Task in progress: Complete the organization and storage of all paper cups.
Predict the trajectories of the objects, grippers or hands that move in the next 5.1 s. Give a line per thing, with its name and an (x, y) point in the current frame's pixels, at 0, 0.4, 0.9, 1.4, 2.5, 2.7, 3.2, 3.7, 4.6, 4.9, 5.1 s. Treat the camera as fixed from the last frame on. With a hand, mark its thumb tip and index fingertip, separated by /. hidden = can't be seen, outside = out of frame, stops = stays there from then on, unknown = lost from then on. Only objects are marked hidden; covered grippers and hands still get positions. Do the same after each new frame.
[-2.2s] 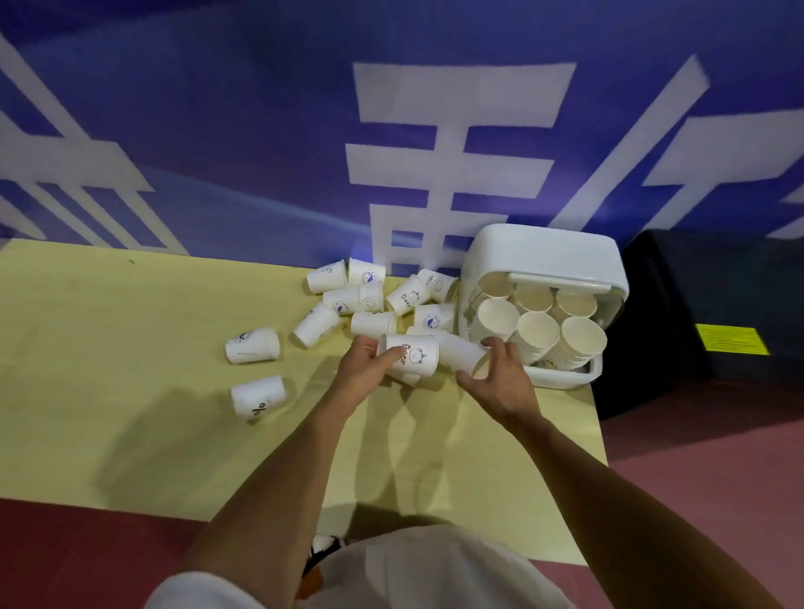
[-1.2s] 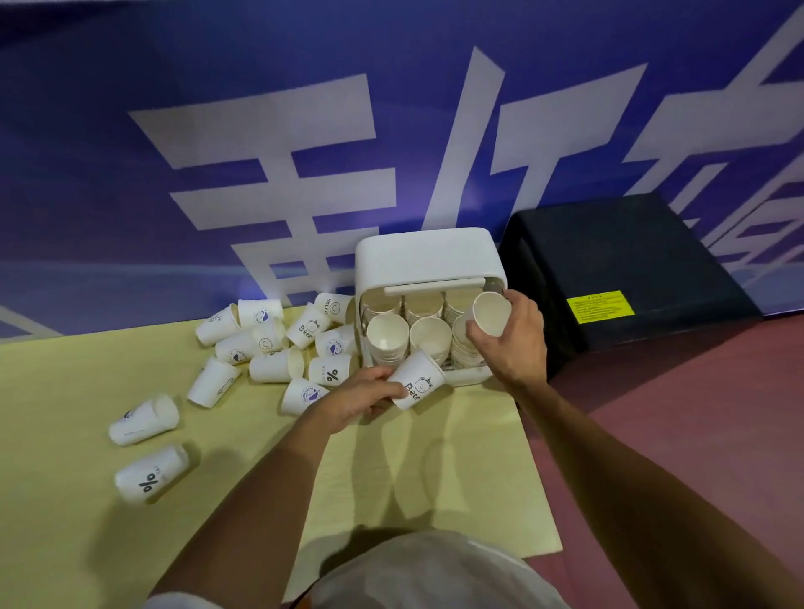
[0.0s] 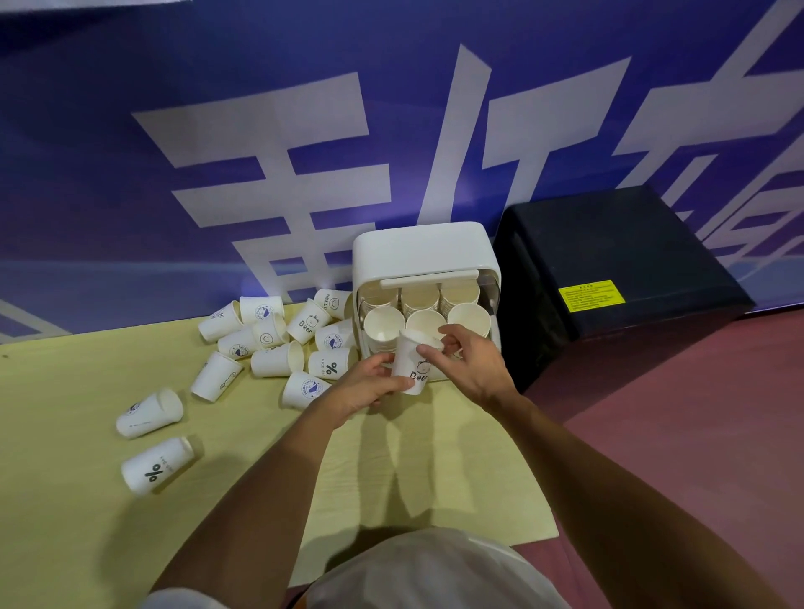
white paper cup with deer drawing: (415, 359) (432, 321) (428, 325) stops
white paper cup with percent sign: (157, 465) (157, 465) (157, 465) (157, 465) (157, 465) (157, 465) (163, 458) (160, 463) (164, 444) (206, 433) (234, 430)
white paper cup with blue logo: (149, 413) (149, 413) (149, 413) (149, 413) (149, 413) (149, 413) (149, 413) (140, 413) (140, 395) (189, 391) (239, 402)
left hand: (414, 380)/(404, 357) (404, 384)/(395, 366) (399, 383)/(389, 368) (407, 380)/(397, 368) (263, 422)/(261, 410) (202, 455)/(192, 446) (149, 472)/(141, 447) (135, 481)/(136, 455) (146, 456)/(134, 435) (193, 446)/(175, 415) (225, 445)/(204, 411)
right hand: (422, 345)/(440, 329) (424, 321)/(450, 292) (423, 339)/(446, 301) (449, 334)/(459, 320) (294, 384)/(301, 364) (237, 412)/(244, 388) (172, 431)/(185, 405) (161, 434)/(155, 389) (154, 417)/(181, 373) (205, 405)/(236, 356) (253, 412)/(280, 359)

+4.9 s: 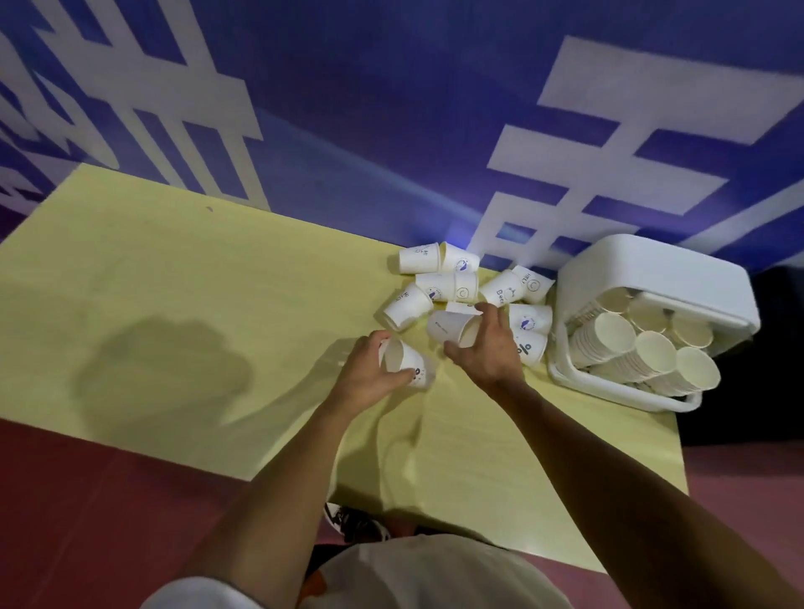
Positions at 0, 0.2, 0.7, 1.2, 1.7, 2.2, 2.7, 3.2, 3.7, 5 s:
white paper cup with percent sign: (406, 363) (440, 373) (516, 378) (626, 346) (663, 334) (659, 335) (681, 346) (678, 338) (659, 346) (659, 351)
white paper cup with blue logo: (454, 328) (501, 354) (604, 374) (710, 359) (714, 359) (701, 369) stops
left hand: (411, 373)/(391, 336) (451, 387)/(428, 345) (537, 393)/(514, 345) (658, 366)/(637, 315) (698, 353)/(673, 300) (698, 358)/(672, 308) (688, 370)/(663, 316) (633, 371)/(610, 325) (628, 374)/(601, 330) (461, 370)/(436, 340)
right hand: (444, 343)/(478, 307) (493, 369)/(526, 329) (592, 391)/(628, 359) (706, 364)/(750, 341) (718, 367)/(754, 344) (692, 374)/(712, 344) (690, 374)/(711, 346) (678, 363)/(713, 337) (669, 364)/(698, 338) (502, 368)/(508, 345)

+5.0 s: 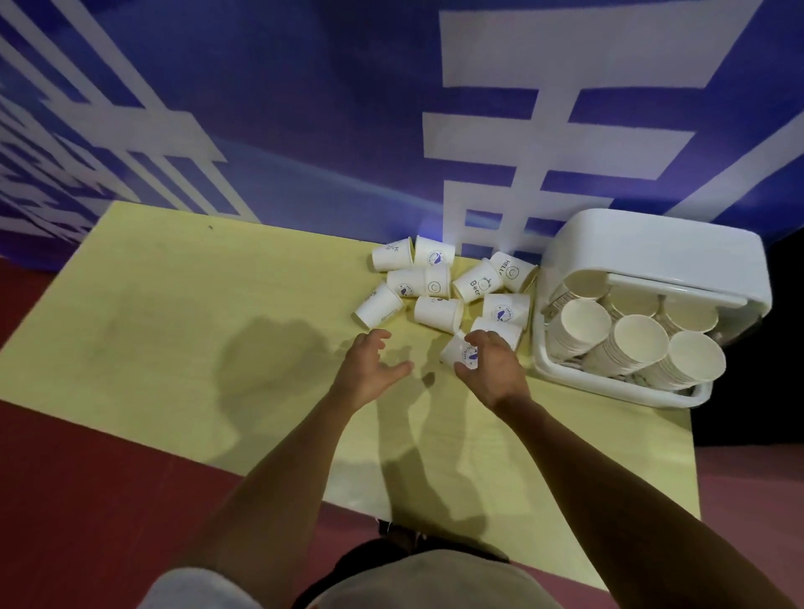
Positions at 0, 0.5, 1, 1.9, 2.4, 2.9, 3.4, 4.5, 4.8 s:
white paper cup with small print: (378, 306) (385, 300) (386, 302) (447, 314) (566, 307) (606, 302) (590, 315) (584, 319) (582, 320)
white paper cup with blue logo: (461, 353) (459, 347) (454, 346) (513, 354) (619, 352) (692, 323) (664, 330) (640, 340) (638, 340)
left hand: (411, 367)/(390, 337) (395, 316)/(377, 290) (387, 316)/(373, 289) (456, 336)/(434, 296) (588, 339)/(553, 292) (624, 337)/(599, 285) (607, 345)/(580, 297) (599, 346)/(572, 300) (591, 341)/(569, 300)
right hand: (458, 364)/(468, 339) (449, 356)/(464, 339) (446, 364)/(464, 339) (499, 368)/(529, 344) (612, 359)/(651, 333) (678, 331)/(733, 307) (652, 345)/(705, 316) (633, 349)/(667, 324) (632, 351)/(665, 327)

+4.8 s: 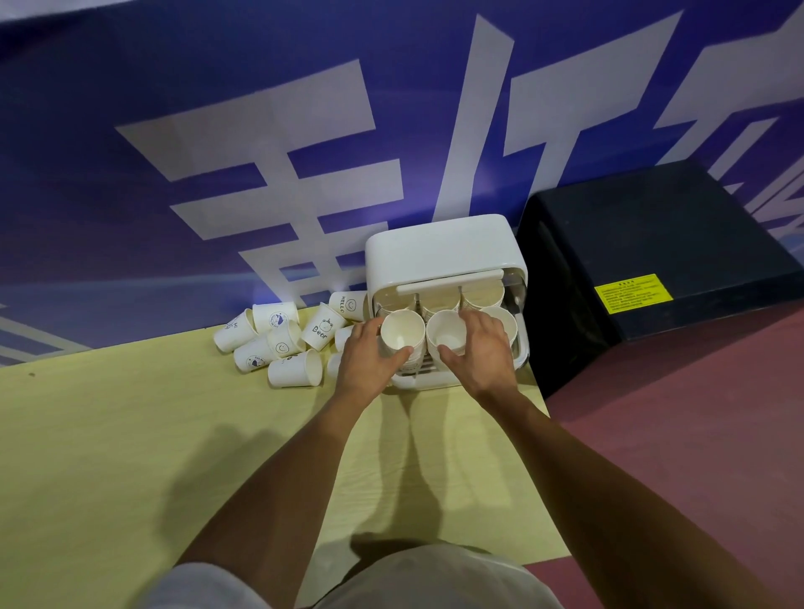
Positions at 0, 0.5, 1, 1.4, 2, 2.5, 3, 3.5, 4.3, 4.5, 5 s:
white paper cup with blue logo: (253, 355) (253, 355) (253, 355) (253, 355) (258, 349) (262, 362) (238, 382) (255, 372) (451, 311) (457, 310) (457, 319)
white paper cup with black mark: (295, 370) (295, 370) (295, 370) (295, 370) (294, 371) (291, 377) (292, 375) (321, 362) (508, 305) (509, 309) (500, 320)
left hand: (410, 348)/(384, 319) (379, 359)/(352, 335) (264, 393)/(246, 374) (262, 382)/(249, 365) (259, 368)/(247, 339) (257, 378)/(246, 360) (233, 405)/(216, 381) (257, 395)/(240, 375) (471, 338)/(433, 297) (476, 341)/(443, 291) (466, 345)/(435, 307)
right hand: (442, 344)/(462, 312) (414, 350)/(424, 325) (328, 382)/(338, 359) (332, 371)/(341, 350) (300, 389)/(312, 352) (292, 396)/(304, 361) (285, 406)/(306, 362) (309, 384)/(337, 337) (495, 320)/(525, 272) (500, 326)/(523, 276) (494, 337)/(511, 297)

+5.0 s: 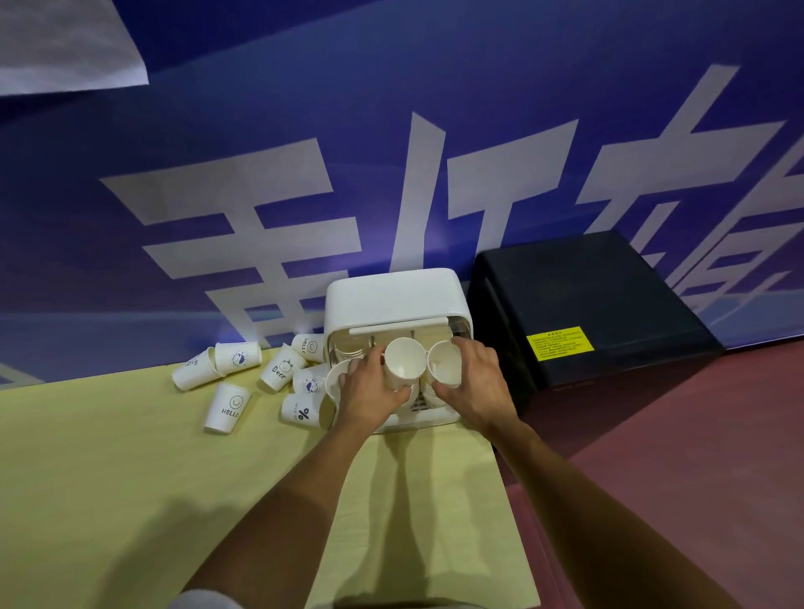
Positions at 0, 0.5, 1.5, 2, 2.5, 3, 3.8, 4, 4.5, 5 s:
white HELLO smiley paper cup: (226, 408) (226, 408) (226, 408) (226, 408) (221, 401) (233, 398) (219, 399) (229, 398) (303, 365) (342, 358)
white paper cup with percent sign: (301, 409) (301, 409) (301, 409) (301, 409) (287, 408) (301, 410) (273, 404) (282, 399) (367, 373) (407, 361)
left hand: (411, 387)/(385, 350) (406, 384)/(381, 350) (373, 390)/(350, 360) (248, 416)/(233, 395) (228, 417)/(210, 397) (234, 414)/(217, 398) (221, 418)/(203, 391) (232, 418)/(210, 386) (315, 390)/(290, 354) (358, 386)/(328, 350)
right hand: (435, 380)/(453, 342) (426, 373)/(449, 342) (392, 388)/(398, 361) (272, 427)/(284, 397) (285, 432)/(296, 401) (314, 429)/(312, 396) (261, 423)/(276, 380) (264, 422)/(294, 378) (354, 383)/(395, 354) (404, 383)/(431, 374)

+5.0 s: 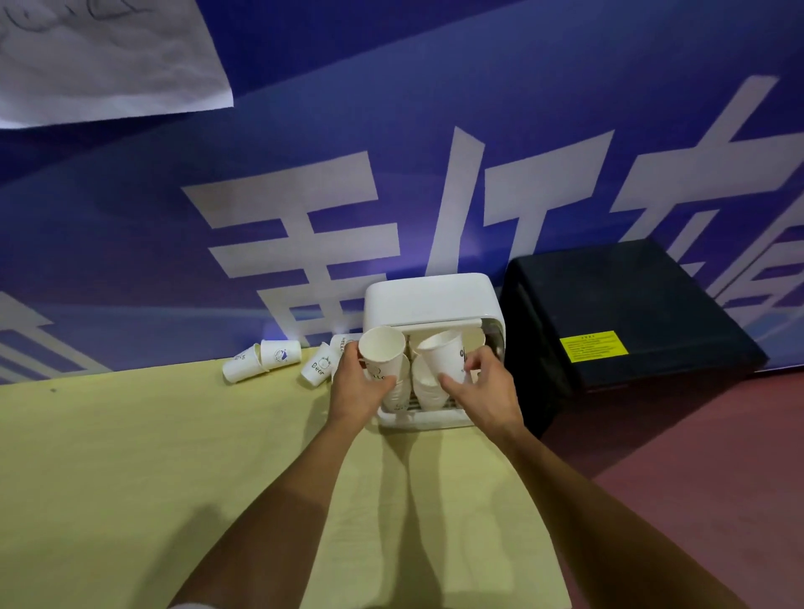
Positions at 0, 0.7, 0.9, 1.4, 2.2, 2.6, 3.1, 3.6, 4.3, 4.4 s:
white HELLO smiley paper cup: (382, 353) (386, 363) (385, 363) (388, 363) (389, 369) stops
white paper cup with percent sign: (443, 357) (424, 350) (424, 350) (429, 365) (428, 369) stops
left hand: (396, 380)/(369, 345) (401, 380)/(375, 350) (402, 382)/(374, 350) (401, 380)/(375, 351) (400, 380)/(377, 356) (399, 384)/(376, 359) (383, 387)/(361, 361) (302, 391)/(285, 372) (229, 384)/(215, 374) (235, 381)/(219, 369)
right hand: (441, 377)/(466, 370) (430, 377)/(449, 341) (427, 374)/(441, 342) (423, 376)/(443, 346) (420, 379)/(443, 351) (419, 378)/(443, 350) (405, 378)/(418, 356) (326, 390)/(341, 363) (261, 374)/(272, 352) (264, 372)/(275, 352)

